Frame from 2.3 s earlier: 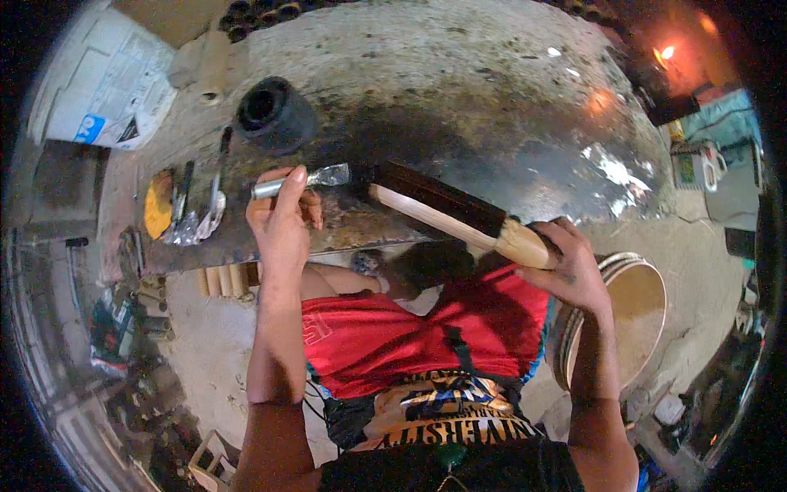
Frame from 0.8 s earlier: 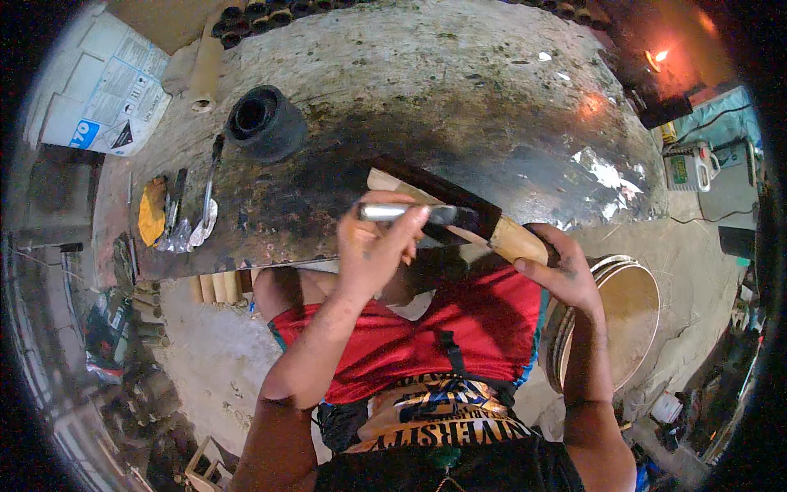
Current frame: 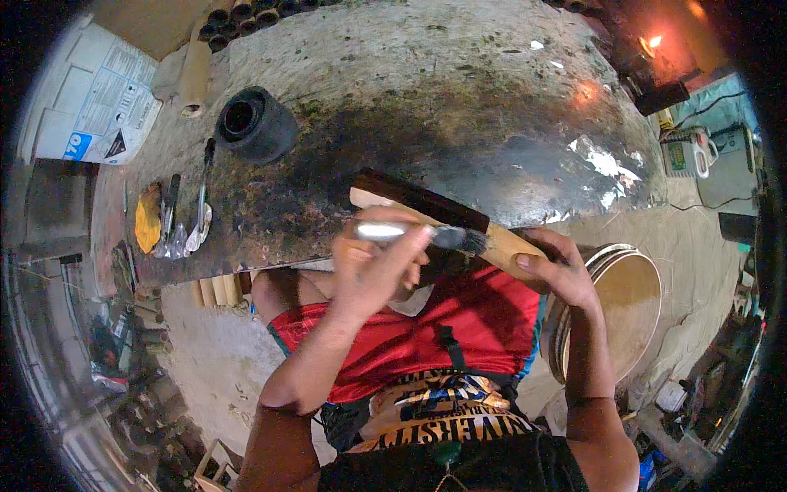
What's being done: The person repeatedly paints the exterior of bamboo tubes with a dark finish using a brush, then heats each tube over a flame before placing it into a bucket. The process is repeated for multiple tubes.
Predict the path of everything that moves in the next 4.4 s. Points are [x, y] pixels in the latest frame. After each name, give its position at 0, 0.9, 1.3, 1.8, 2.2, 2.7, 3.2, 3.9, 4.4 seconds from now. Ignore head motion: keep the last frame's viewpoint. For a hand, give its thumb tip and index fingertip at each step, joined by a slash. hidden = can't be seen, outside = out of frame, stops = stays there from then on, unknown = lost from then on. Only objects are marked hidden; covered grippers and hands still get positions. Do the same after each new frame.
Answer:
metal-handled paintbrush: [421, 234] [381, 211] [359, 202] [339, 194] [388, 201] [339, 178] [372, 183] [415, 241] [306, 173]
dark-coated bamboo tube: [421, 209] [427, 204] [429, 204] [432, 201] [433, 196] [440, 193] [440, 191] [426, 206] [427, 203]
left hand: [413, 228]/[408, 218] [379, 208]/[372, 200] [361, 198]/[353, 194] [339, 191]/[334, 187] [389, 200]/[381, 193] [339, 174]/[335, 171] [373, 179]/[367, 174] [415, 234]/[408, 224] [306, 167]/[302, 168]
right hand: [519, 261]/[520, 241] [522, 266]/[524, 239] [523, 263]/[524, 233] [527, 256]/[531, 234] [522, 265]/[523, 237] [529, 258]/[533, 230] [528, 256]/[529, 231] [522, 272]/[519, 252] [520, 278]/[514, 247]

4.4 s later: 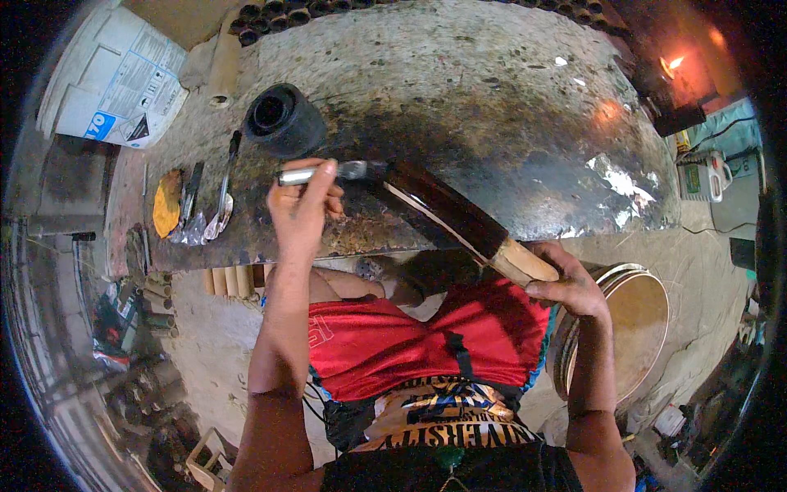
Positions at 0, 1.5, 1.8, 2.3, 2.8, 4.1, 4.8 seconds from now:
metal-handled paintbrush: [332, 172] [377, 175] [378, 185] [365, 175] [449, 265] [453, 244] [460, 255]
tapered wooden holder stick: [521, 264] [532, 267] [529, 268] [527, 268] [533, 279] [538, 269] [543, 277]
dark-coated bamboo tube: [446, 210] [462, 203] [460, 207] [458, 208] [455, 214] [465, 200] [467, 205]
left hand: [332, 166]/[328, 166] [378, 170]/[375, 170] [378, 182]/[374, 181] [364, 168]/[360, 170] [452, 261]/[445, 249] [448, 234]/[442, 224] [458, 251]/[452, 237]
right hand: [532, 290]/[529, 259] [548, 280]/[531, 260] [538, 297]/[534, 264] [532, 299]/[532, 263] [549, 294]/[533, 272] [553, 278]/[534, 259] [555, 282]/[536, 262]

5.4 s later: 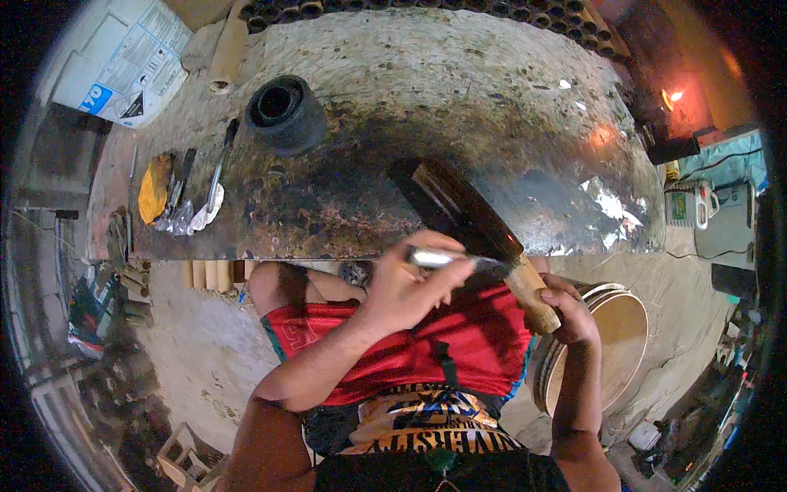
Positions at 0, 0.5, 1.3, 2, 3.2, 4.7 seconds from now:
metal-handled paintbrush: [457, 261] [400, 183] [340, 203] [336, 210] [334, 210] [331, 203]
tapered wooden holder stick: [529, 292] [527, 288] [578, 265] [682, 155] [608, 149] [579, 197]
dark-coated bamboo tube: [467, 213] [476, 210] [551, 162] [684, 108] [620, 83] [567, 115]
left hand: [457, 256]/[450, 244] [405, 186]/[400, 182] [349, 205]/[342, 185] [342, 216]/[339, 199] [342, 214]/[336, 199] [338, 212]/[332, 196]
right hand: [544, 295]/[526, 282] [542, 294]/[528, 277] [595, 275]/[559, 262] [672, 155]/[672, 158] [600, 147]/[602, 143] [561, 196]/[585, 193]

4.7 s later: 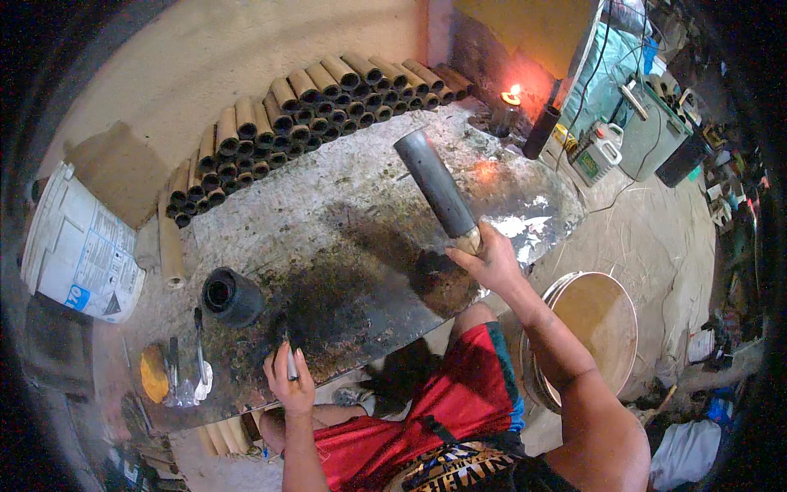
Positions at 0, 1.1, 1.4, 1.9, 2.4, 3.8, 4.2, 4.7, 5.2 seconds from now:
metal-handled paintbrush: [289, 351] [289, 353] [288, 355] [284, 356] [271, 357] [269, 350] [285, 361] [298, 353] [303, 355]
tapered wooden holder stick: [470, 245] [474, 291] [475, 303] [486, 322] [598, 370] [603, 333] [600, 325] [374, 164] [337, 132]
dark-coated bamboo tube: [434, 183] [429, 232] [437, 229] [455, 241] [594, 311] [539, 342] hidden hidden hidden
left hand: [297, 355]/[287, 345] [297, 356]/[286, 346] [296, 355]/[285, 345] [292, 356]/[280, 345] [277, 353]/[268, 342] [275, 350]/[267, 339] [294, 360]/[284, 350] [308, 356]/[295, 346] [312, 356]/[299, 347]
right hand: [453, 255]/[474, 237] [459, 301]/[466, 276] [465, 298]/[462, 283] [485, 298]/[471, 303] [591, 357]/[588, 358] [601, 353]/[599, 350] [588, 353]/[592, 341] [385, 177]/[389, 166] [332, 140]/[340, 141]

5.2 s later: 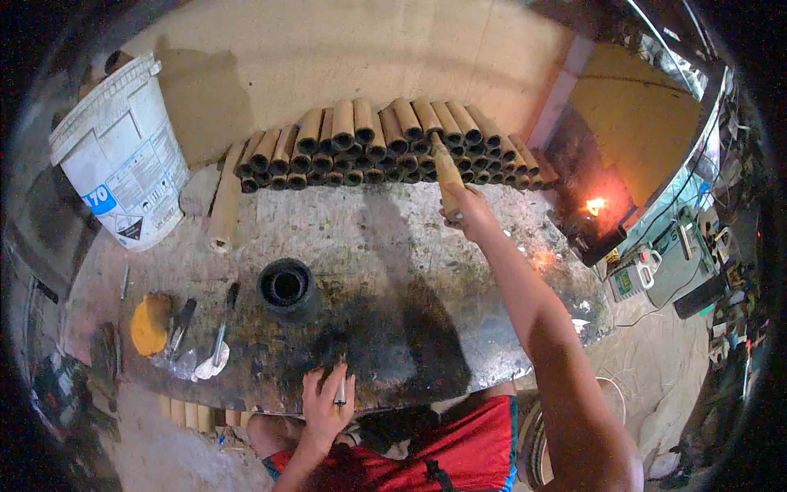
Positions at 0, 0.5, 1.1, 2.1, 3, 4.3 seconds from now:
metal-handled paintbrush: [341, 376] [337, 374] [389, 236] [244, 275] [288, 305] [233, 330]
tapered wooden holder stick: [449, 180] [483, 238] [482, 376] [490, 393] [484, 398] [496, 394]
bamboo tube: [427, 118] [488, 144] [435, 310] [427, 347] [414, 366] [418, 372]
left hand: [348, 381]/[342, 368] [345, 377]/[342, 365] [425, 228]/[405, 216] [249, 273]/[241, 269] [297, 313]/[292, 299] [243, 317]/[238, 313]
right hand: [445, 185]/[446, 188] [464, 270]/[479, 247] [482, 400]/[496, 364] [500, 417]/[497, 390] [498, 424]/[497, 390] [514, 416]/[512, 383]

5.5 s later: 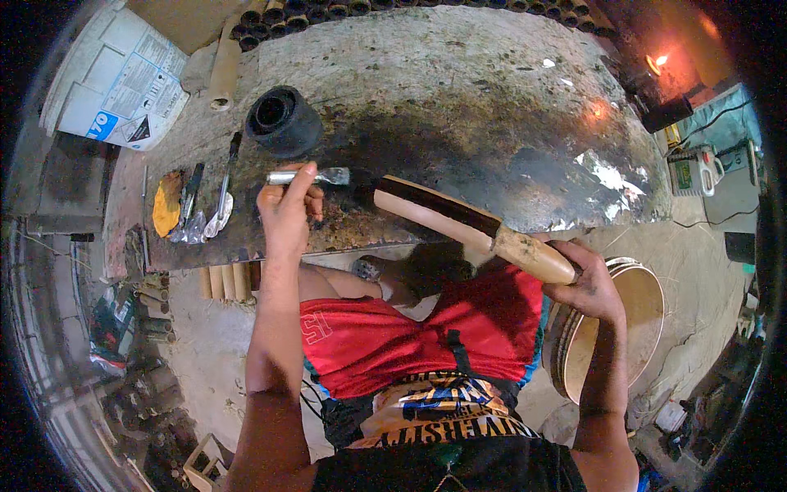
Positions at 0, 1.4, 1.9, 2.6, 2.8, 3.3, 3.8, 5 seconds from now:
metal-handled paintbrush: [320, 177] [446, 224] [337, 177] [340, 170] [354, 188] [358, 191] [445, 240] [330, 168]
left hand: [312, 166]/[310, 168] [443, 219]/[439, 212] [338, 175]/[336, 170] [338, 163]/[334, 161] [361, 184]/[357, 181] [359, 186]/[354, 182] [447, 237]/[439, 225] [331, 164]/[329, 162]
right hand: [551, 292]/[548, 248] [552, 297]/[550, 261] [550, 294]/[544, 253] [551, 290]/[546, 254] [552, 297]/[549, 266] [548, 299]/[546, 266] stops

